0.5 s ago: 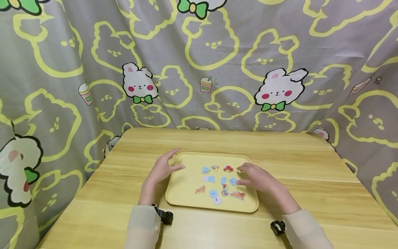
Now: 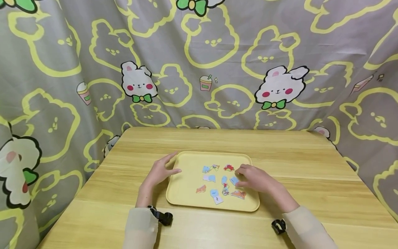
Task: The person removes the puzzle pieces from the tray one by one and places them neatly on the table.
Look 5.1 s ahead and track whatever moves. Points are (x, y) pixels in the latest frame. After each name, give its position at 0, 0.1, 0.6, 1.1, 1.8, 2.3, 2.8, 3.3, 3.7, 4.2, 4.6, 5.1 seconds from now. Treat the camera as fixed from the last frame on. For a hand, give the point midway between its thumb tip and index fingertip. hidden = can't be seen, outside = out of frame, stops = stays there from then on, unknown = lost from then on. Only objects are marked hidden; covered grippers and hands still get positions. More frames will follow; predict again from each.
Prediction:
small light blue puzzle piece: (234, 181) (234, 181) (234, 181) (234, 180) (233, 180) (233, 174) (234, 168) (235, 167) (240, 166) (248, 165) (255, 165) (263, 165)
right hand: (237, 182) (237, 182) (235, 183) (235, 182) (234, 182) (232, 177) (234, 170) (235, 169) (240, 168) (248, 167) (256, 168) (264, 168)

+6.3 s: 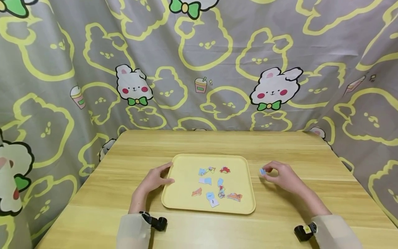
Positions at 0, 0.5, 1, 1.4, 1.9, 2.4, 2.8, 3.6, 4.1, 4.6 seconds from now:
right hand: (264, 174) (263, 177) (262, 180) (261, 179) (261, 177) (259, 177) (252, 181) (240, 195) (236, 201) (235, 201)

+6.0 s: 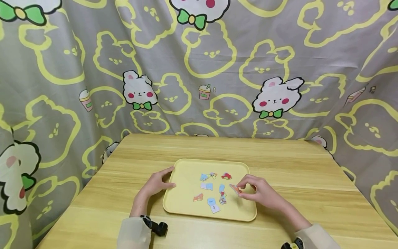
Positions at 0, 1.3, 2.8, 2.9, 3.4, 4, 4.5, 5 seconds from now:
orange triangular puzzle piece: (237, 189) (255, 183) (279, 182) (279, 182) (279, 183) (278, 185) stops
right hand: (238, 193) (256, 188) (279, 187) (280, 187) (281, 187) (281, 190) (281, 191) (279, 187)

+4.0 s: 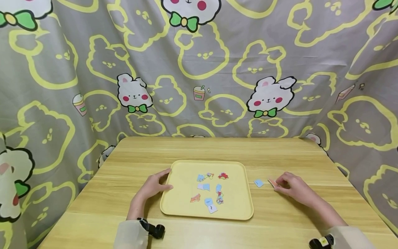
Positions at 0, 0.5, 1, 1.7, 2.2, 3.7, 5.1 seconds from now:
long blue and red puzzle piece: (220, 194) (220, 194) (220, 194) (220, 194) (220, 194) (220, 194) (220, 185)
right hand: (277, 188) (276, 189) (275, 185) (256, 184) (239, 186) (218, 196) (220, 186)

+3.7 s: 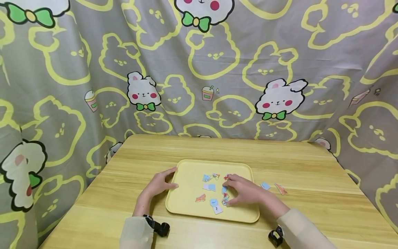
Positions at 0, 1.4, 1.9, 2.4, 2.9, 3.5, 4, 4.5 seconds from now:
long blue and red puzzle piece: (225, 196) (227, 186) (233, 186) (243, 185) (254, 186) (266, 186) (278, 187) (288, 189)
right hand: (225, 197) (227, 187) (232, 187) (244, 187) (256, 186) (268, 188) (280, 188) (290, 189)

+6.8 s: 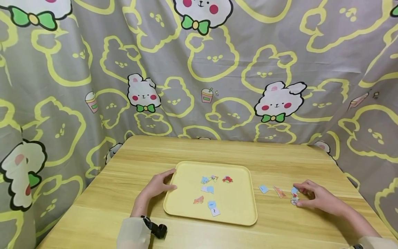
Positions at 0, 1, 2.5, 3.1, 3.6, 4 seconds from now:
right hand: (297, 195) (282, 183) (234, 178) (226, 182) stops

